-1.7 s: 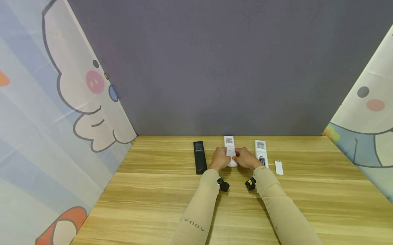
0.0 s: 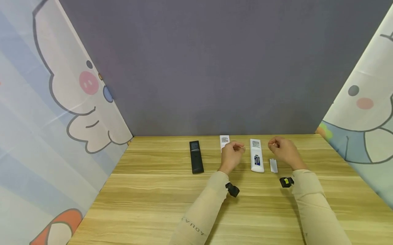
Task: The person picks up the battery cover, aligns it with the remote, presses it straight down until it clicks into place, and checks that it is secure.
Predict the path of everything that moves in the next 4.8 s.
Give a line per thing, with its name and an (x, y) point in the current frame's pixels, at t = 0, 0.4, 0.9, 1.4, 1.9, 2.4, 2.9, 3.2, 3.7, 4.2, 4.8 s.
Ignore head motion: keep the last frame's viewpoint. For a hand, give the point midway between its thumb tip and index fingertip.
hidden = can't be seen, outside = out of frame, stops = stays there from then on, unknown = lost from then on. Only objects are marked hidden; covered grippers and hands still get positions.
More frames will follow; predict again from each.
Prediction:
left hand: (246, 148) (254, 153) (255, 156) (260, 157) (260, 157) (260, 156) (257, 156) (259, 151) (261, 152) (261, 151) (258, 150)
right hand: (272, 146) (277, 153) (279, 164) (279, 166) (278, 167) (279, 166) (278, 166) (278, 166) (278, 165) (278, 163) (274, 158)

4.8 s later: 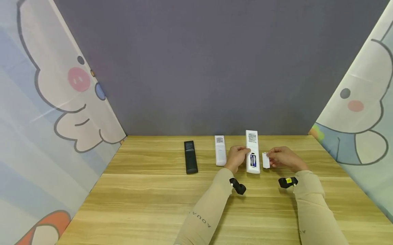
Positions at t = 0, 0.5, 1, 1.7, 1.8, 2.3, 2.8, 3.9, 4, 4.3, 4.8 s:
white battery cover: (266, 161) (265, 158) (264, 157) (261, 156) (261, 157) (260, 158) (258, 159) stops

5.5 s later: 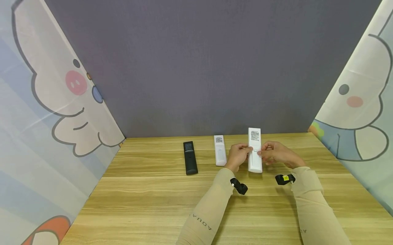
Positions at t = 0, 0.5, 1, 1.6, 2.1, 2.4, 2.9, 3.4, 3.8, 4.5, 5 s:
left hand: (255, 148) (256, 149) (256, 149) (256, 149) (255, 149) (255, 150) (255, 149) (253, 152) (252, 155) (253, 160) (253, 164)

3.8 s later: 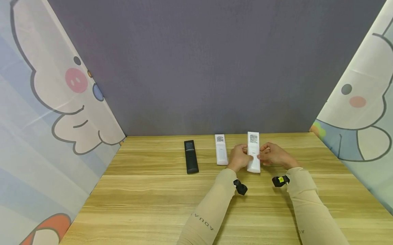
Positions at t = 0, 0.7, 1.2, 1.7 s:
left hand: (253, 154) (254, 160) stops

